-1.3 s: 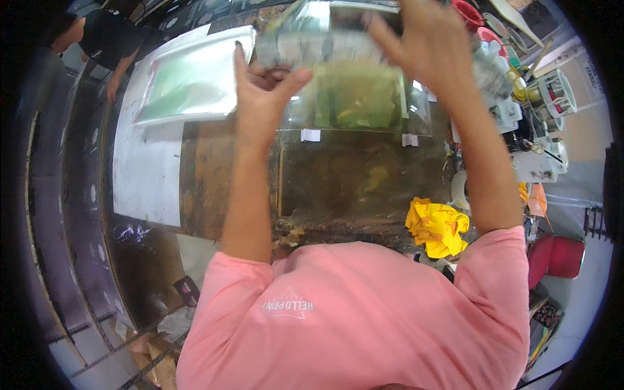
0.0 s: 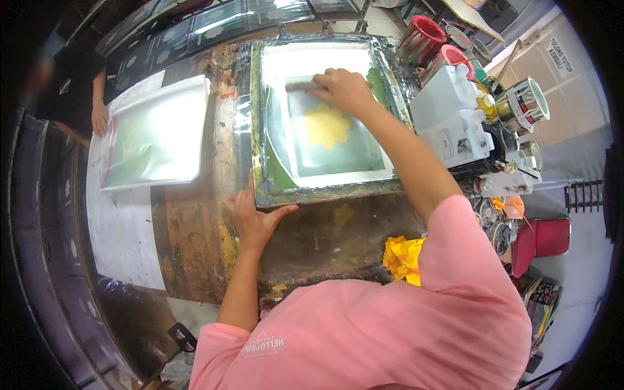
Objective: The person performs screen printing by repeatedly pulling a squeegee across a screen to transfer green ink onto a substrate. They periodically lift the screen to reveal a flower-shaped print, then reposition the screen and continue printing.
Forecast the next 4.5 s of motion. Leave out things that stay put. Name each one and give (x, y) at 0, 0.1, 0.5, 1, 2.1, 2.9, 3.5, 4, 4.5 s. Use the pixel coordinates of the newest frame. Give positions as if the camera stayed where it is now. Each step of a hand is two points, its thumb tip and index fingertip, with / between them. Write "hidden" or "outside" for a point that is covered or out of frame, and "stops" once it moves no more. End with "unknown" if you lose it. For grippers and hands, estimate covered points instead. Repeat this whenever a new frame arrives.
screen printing frame: (325, 117) (328, 118) (338, 108) (329, 34) (303, 29) (301, 29) (303, 23) (306, 43) (297, 41)
wooden squeegee: (310, 87) (313, 116) (320, 151) outside outside hidden hidden hidden hidden
clear plastic sheet with flower print: hidden hidden hidden (322, 129) (156, 135) (118, 156) (118, 156) (118, 156) hidden
blank clear plastic sheet: hidden hidden hidden hidden hidden hidden (152, 139) (304, 128) (317, 136)
left hand: (296, 209)/(251, 171) (295, 208)/(251, 173) (282, 173)/(237, 145) (261, 178)/(243, 168) (108, 179)/(110, 181) (171, 171)/(159, 147) (156, 150)/(155, 140) (362, 178)/(339, 134) (391, 200)/(367, 146)
right hand: (311, 93)/(319, 85) (316, 124)/(327, 114) (332, 157)/(347, 141) outside/(359, 7) outside outside outside outside outside

